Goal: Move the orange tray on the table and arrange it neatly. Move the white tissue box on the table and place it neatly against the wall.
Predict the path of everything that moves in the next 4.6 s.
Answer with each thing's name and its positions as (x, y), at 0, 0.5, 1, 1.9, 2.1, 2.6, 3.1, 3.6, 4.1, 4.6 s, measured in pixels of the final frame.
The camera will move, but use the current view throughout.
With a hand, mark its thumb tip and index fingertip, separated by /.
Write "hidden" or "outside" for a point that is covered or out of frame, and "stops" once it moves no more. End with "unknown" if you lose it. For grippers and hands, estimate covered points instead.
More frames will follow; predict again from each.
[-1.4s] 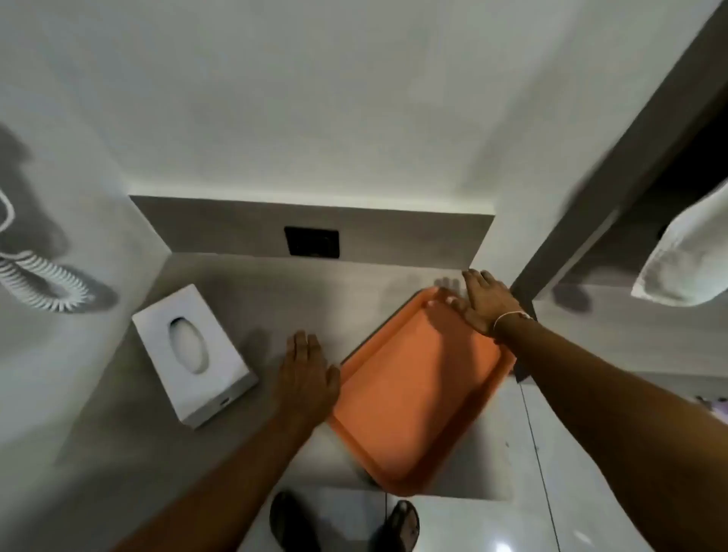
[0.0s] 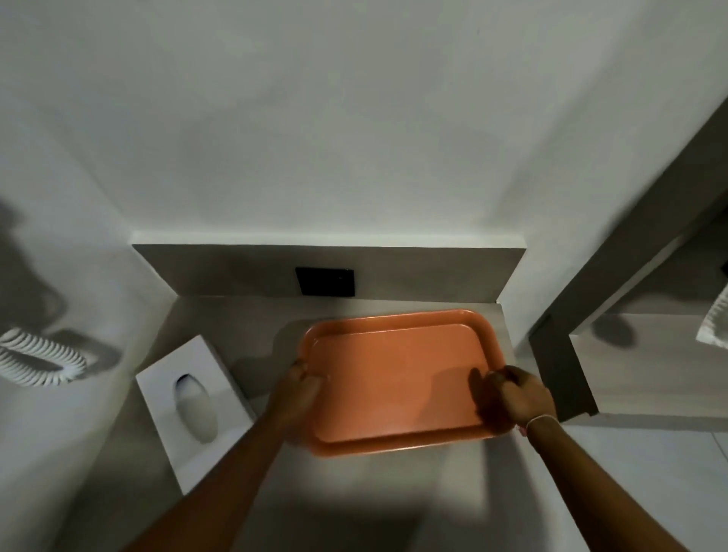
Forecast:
orange plastic tray: (400, 381) (388, 362) (389, 360) (392, 354) stops
white tissue box: (197, 410) (197, 410) (197, 410) (197, 410) (197, 410) (202, 414) (197, 389) (186, 345) (166, 345) (167, 341)
left hand: (325, 382)/(322, 367) (317, 353)/(320, 344) (343, 443)/(324, 403) (234, 416)/(211, 385) (179, 437)/(146, 413) (191, 440)/(156, 422) (162, 402)/(148, 389) (148, 342)/(146, 332) (154, 458)/(129, 445) (163, 465)/(137, 448)
right hand: (488, 373)/(488, 379) (467, 364)/(474, 366) (416, 442)/(434, 401) (308, 397)/(319, 353) (220, 405)/(214, 365) (217, 414)/(215, 370) (216, 403)/(221, 359) (188, 371)/(204, 330) (189, 435)/(175, 397) (194, 436)/(173, 395)

